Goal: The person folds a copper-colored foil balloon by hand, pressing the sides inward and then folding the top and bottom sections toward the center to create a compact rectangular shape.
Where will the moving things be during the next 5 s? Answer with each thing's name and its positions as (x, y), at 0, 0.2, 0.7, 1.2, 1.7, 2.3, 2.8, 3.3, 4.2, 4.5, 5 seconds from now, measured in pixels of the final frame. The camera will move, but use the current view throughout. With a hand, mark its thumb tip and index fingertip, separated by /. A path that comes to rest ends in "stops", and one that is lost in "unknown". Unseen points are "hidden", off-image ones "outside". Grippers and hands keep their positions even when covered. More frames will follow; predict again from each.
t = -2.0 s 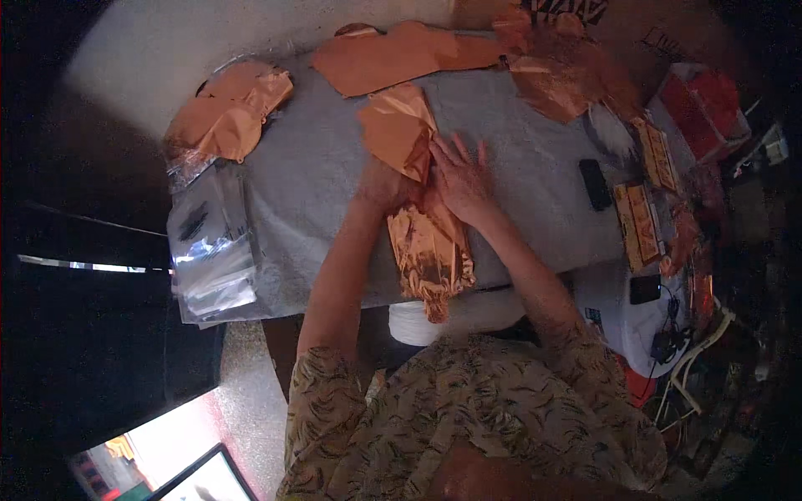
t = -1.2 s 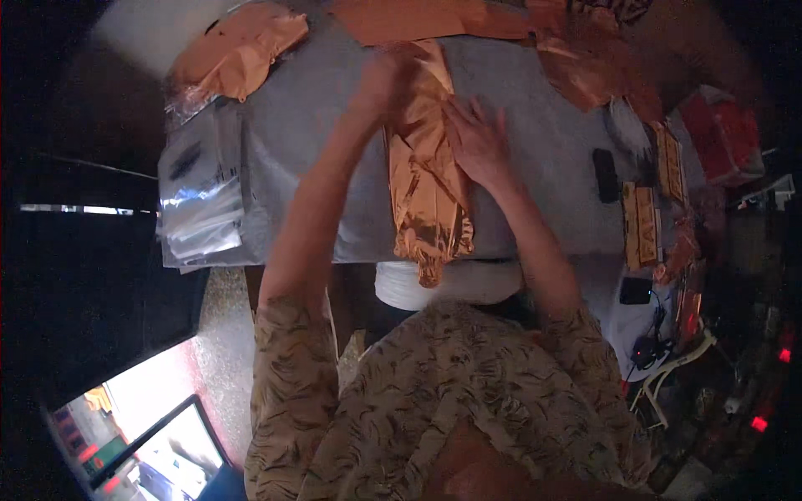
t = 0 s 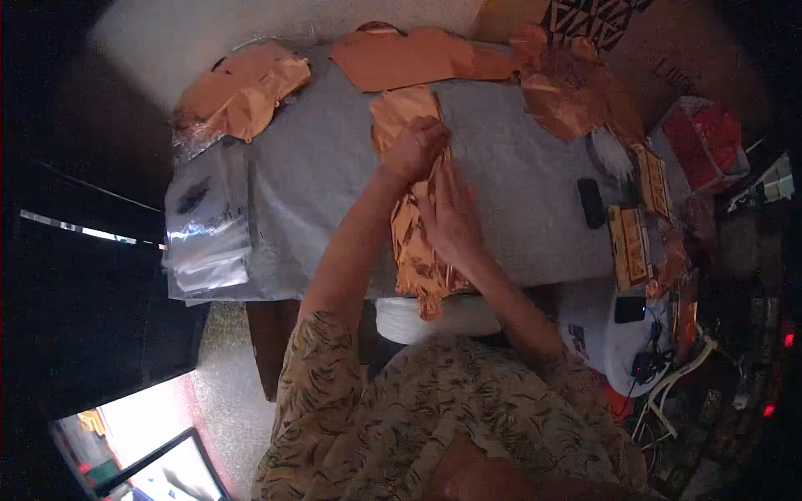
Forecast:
left hand: (442, 141)/(446, 132) (442, 140)/(447, 130) (440, 136)/(435, 106) (446, 136)/(442, 101) (352, 128)/(350, 117) (385, 145)/(380, 123) (381, 142)/(374, 124) (436, 150)/(450, 135) (442, 146)/(454, 127) (442, 147)/(454, 128) (399, 201)/(414, 179)
right hand: (418, 200)/(443, 165) (418, 177)/(442, 148) (408, 192)/(431, 157) (404, 198)/(418, 160) (406, 196)/(416, 160) (409, 195)/(418, 158) (406, 195)/(418, 158) (403, 200)/(414, 162) (483, 227)/(456, 210) (481, 198)/(446, 191) (475, 197)/(446, 193)

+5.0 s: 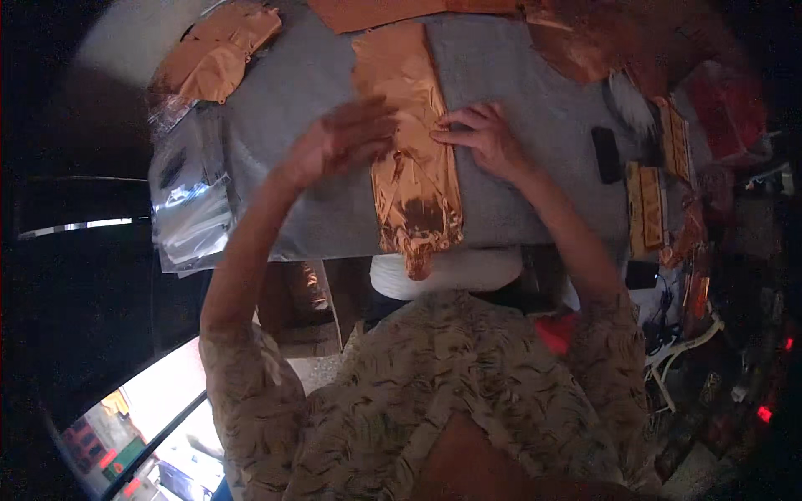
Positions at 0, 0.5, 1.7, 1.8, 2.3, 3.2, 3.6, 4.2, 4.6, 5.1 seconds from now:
left hand: (381, 149)/(397, 123) (427, 245)/(445, 215) (428, 220)/(442, 196) (430, 217)/(443, 193) (432, 216)/(449, 191) (360, 164)/(363, 146) (377, 170)/(378, 152) (380, 173)/(381, 154) (391, 167)/(394, 147) (396, 163)/(399, 144)
right hand: (471, 141)/(437, 137) (467, 138)/(435, 134) (467, 133)/(435, 123) (468, 133)/(435, 122) (475, 132)/(448, 103) (433, 217)/(420, 183) (432, 219)/(422, 185) (426, 216)/(417, 182) (467, 142)/(475, 109) (415, 131)/(435, 94)

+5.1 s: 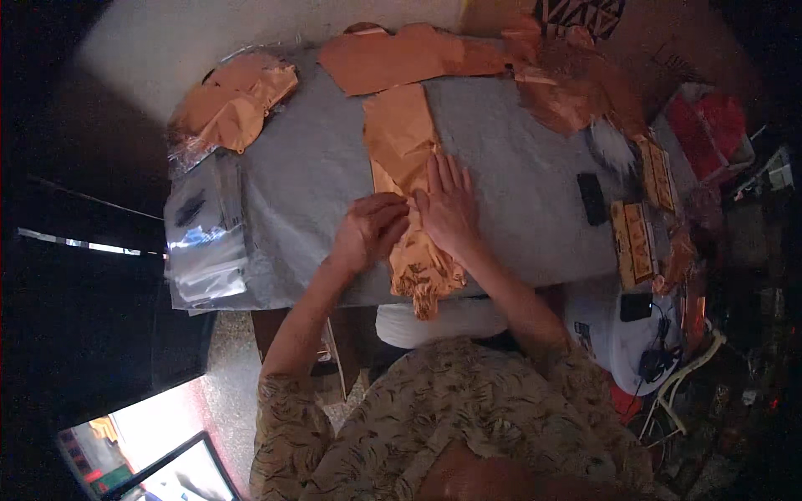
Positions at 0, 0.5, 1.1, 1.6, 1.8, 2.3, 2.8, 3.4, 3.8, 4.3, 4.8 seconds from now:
left hand: (402, 221)/(405, 203) (434, 142)/(434, 127) (438, 133)/(433, 111) (437, 128)/(433, 97) (440, 145)/(433, 107) (427, 134)/(428, 106) (426, 132)/(429, 106) (438, 136)/(430, 101) (436, 137)/(432, 102) (377, 210)/(398, 182) (385, 233)/(416, 202)
right hand: (418, 190)/(435, 156) (416, 195)/(431, 160) (407, 208)/(414, 169) (405, 206)/(412, 169) (405, 210)/(412, 173) (399, 216)/(404, 175) (398, 219)/(400, 179) (406, 278)/(388, 246) (470, 184)/(440, 179) stops

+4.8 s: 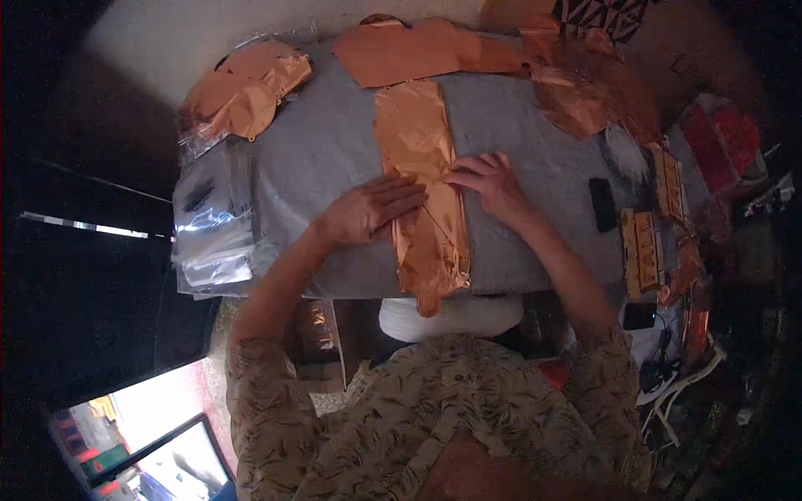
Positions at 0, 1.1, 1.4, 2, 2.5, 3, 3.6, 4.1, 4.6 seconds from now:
copper foil balloon: (421, 185) (407, 131) (407, 135) (409, 137) (408, 147) (405, 151) stops
left hand: (395, 227)/(427, 197) (400, 152)/(400, 164) (407, 150)/(409, 151) (396, 178)/(392, 171) (393, 190)/(379, 194) (394, 191)/(384, 195) (396, 197)/(387, 192) (400, 198)/(392, 195) (397, 201)/(382, 170)
right hand: (479, 185)/(448, 178) (453, 182)/(458, 171) (451, 185)/(458, 175) (447, 184)/(455, 179) (451, 179)/(457, 176) (450, 178)/(456, 176) (448, 179)/(457, 175) (413, 160)/(422, 125) (414, 163)/(425, 127)

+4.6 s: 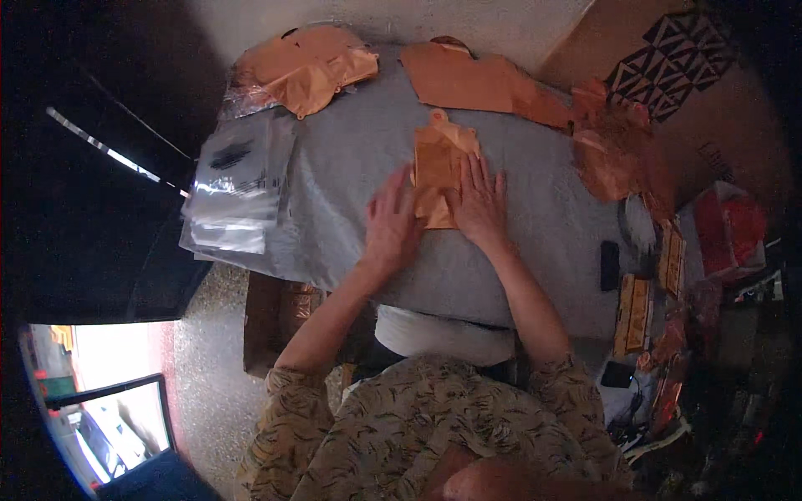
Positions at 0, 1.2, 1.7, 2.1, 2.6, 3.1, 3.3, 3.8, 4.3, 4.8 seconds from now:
copper foil balloon: (447, 177) (473, 167) (472, 222) (474, 222) (479, 222) stops
left hand: (427, 218)/(421, 185) (391, 175)/(375, 134) (457, 203)/(477, 181) (476, 213)/(490, 197) (432, 165)/(435, 153) (453, 169)/(452, 158) (455, 168)/(452, 156) (451, 166)/(448, 157) stops
right hand: (450, 186)/(468, 156) (509, 195)/(515, 180) (486, 261)/(485, 245) (497, 266)/(495, 244) (471, 206)/(491, 173) (478, 201)/(498, 170) (480, 202)/(499, 172) (475, 203)/(491, 170) (473, 202)/(488, 170) (473, 204)/(484, 170)

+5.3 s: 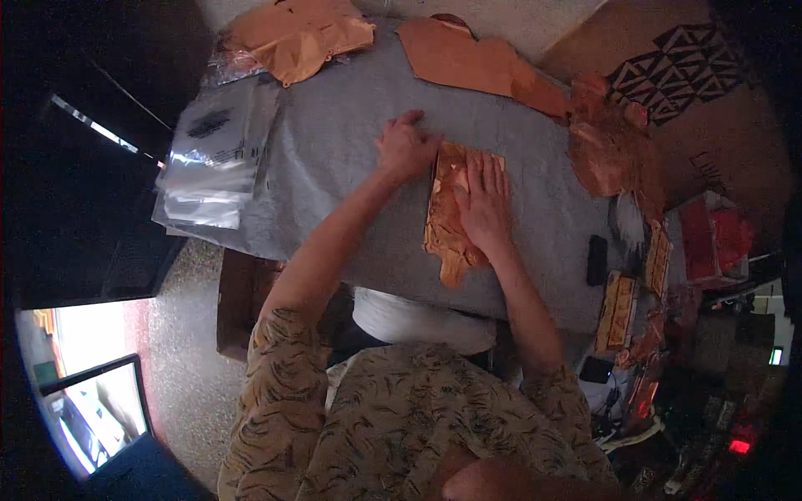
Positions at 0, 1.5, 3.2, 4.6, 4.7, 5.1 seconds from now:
left hand: (436, 139)/(425, 125) (434, 143)/(435, 135) (421, 145)/(429, 132) (404, 233)/(416, 205) (407, 242)/(419, 215) (416, 247)/(424, 223)

